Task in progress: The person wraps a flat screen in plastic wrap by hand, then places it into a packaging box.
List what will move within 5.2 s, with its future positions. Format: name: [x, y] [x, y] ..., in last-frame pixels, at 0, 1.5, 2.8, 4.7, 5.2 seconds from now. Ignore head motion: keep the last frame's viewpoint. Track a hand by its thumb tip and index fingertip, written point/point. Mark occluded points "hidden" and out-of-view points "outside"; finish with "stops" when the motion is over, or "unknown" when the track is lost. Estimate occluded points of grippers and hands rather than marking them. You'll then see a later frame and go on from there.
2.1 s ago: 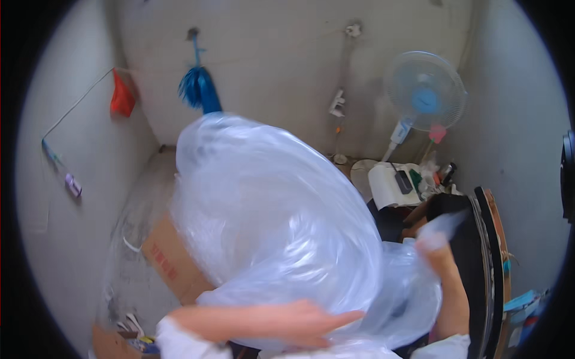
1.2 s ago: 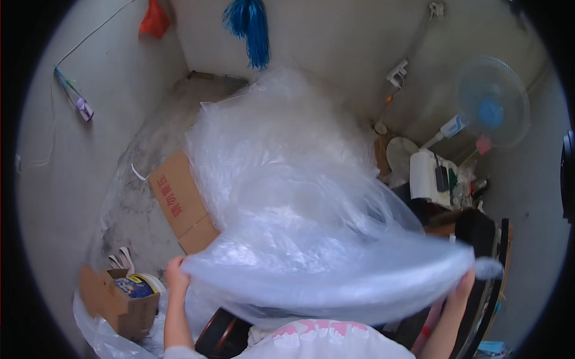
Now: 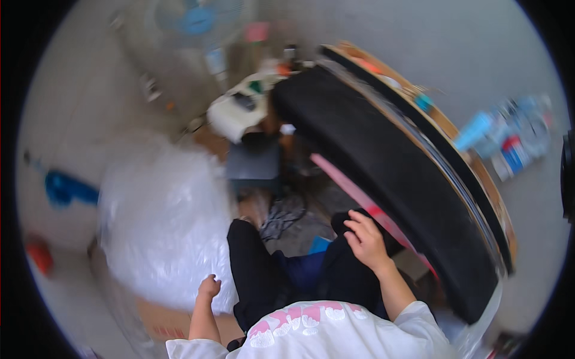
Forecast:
long clear plastic sheet: hidden outside [454, 299] hidden [437, 331]
left hand: [220, 281]/[213, 275] [441, 232]/[437, 229] [414, 135]/[419, 139] unknown
right hand: [350, 235]/[352, 223] [440, 348]/[447, 350] [418, 290]/[419, 285] outside outside

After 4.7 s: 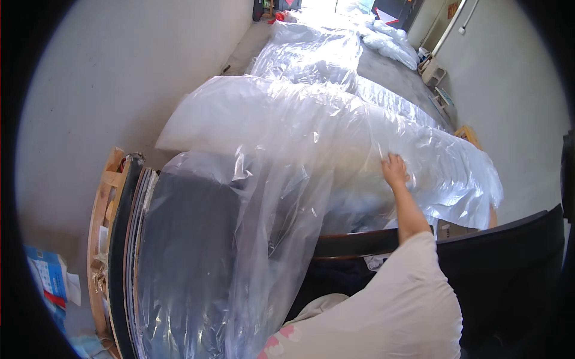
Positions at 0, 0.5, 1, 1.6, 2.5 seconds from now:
long clear plastic sheet: hidden [280, 218] [293, 224] [204, 283] [218, 334]
right hand: [394, 156]/[399, 148] [404, 126]/[398, 127] [269, 215]/[254, 201] [182, 92]/[173, 44] [179, 197]/[171, 175]

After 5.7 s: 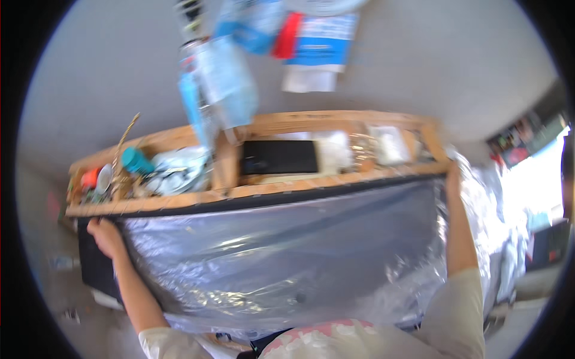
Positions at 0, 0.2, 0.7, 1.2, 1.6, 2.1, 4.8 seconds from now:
long clear plastic sheet: [296, 260] [322, 258] [339, 284] [358, 288] [317, 290] [348, 274] [322, 326]
left hand: [100, 218]/[95, 219] [96, 227]/[93, 224] [111, 284]/[110, 286] [225, 246]/[227, 242] [125, 259]/[125, 256] [122, 245]/[121, 244] [77, 278]/[79, 271]
right hand: [448, 165]/[450, 161] [447, 167]/[448, 164] [399, 224]/[397, 226] [392, 256]/[395, 243] [386, 276]/[385, 274] [436, 246]/[439, 247] [496, 196]/[493, 191]

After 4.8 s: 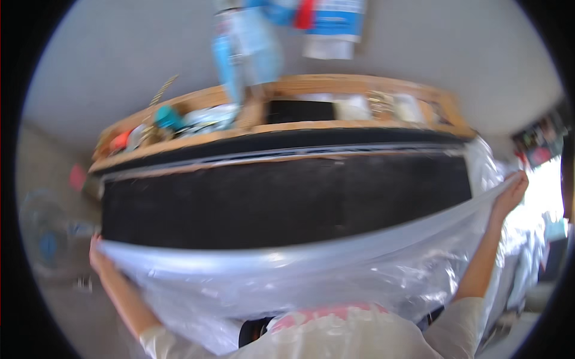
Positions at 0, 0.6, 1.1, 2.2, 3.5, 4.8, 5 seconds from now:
long clear plastic sheet: [323, 278] [277, 225] [362, 249] [383, 252] [365, 246] [391, 259] [362, 258]
left hand: [95, 238]/[97, 232] [111, 188]/[106, 190] unknown
right hand: [512, 174]/[509, 170] [479, 154]/[474, 154] [453, 177]/[460, 167] [432, 227]/[439, 212] [435, 259]/[435, 253] [438, 192]/[442, 182] [496, 172]/[489, 165]

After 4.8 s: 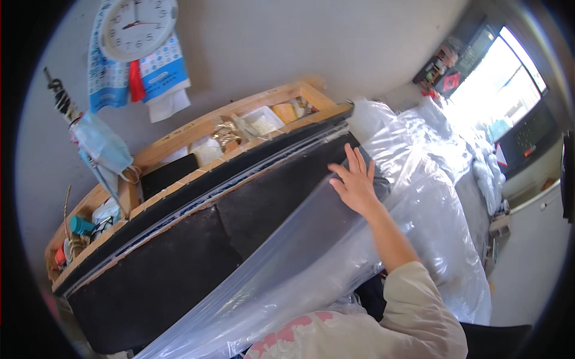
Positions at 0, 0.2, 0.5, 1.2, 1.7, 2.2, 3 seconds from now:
long clear plastic sheet: [319, 265] [269, 287] [211, 275] [232, 255] [281, 281] [308, 268] [270, 265]
right hand: [335, 180]/[335, 169] [390, 130]/[380, 127] [342, 125]/[345, 123] [335, 160]/[343, 143] [285, 264]/[275, 250] [337, 202]/[342, 182] [238, 326]/[228, 317]

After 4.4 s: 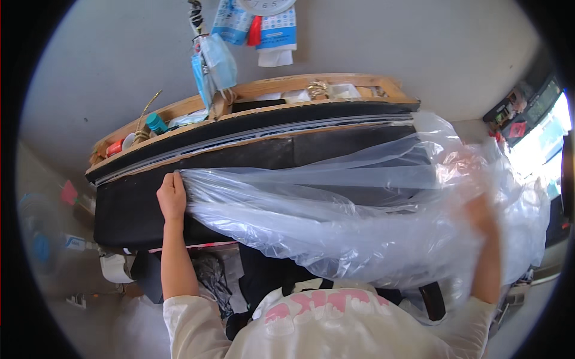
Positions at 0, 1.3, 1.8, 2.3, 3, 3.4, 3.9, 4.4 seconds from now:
long clear plastic sheet: [355, 220] [336, 199] [347, 220] [334, 212] [270, 199] [291, 183] [333, 208] [339, 224]
left hand: [184, 166]/[184, 175] [127, 207]/[126, 207] [113, 219]/[113, 215] [103, 256]/[106, 254] [133, 173]/[129, 177] [142, 173]/[137, 170] [176, 201]/[171, 207] [289, 207]/[290, 203]
right hand: [467, 247]/[471, 233] [419, 147]/[430, 123] [381, 175]/[391, 154] [375, 149]/[378, 141] [430, 121]/[431, 127] [426, 116]/[430, 119] [402, 144]/[404, 135] [352, 185]/[349, 166]

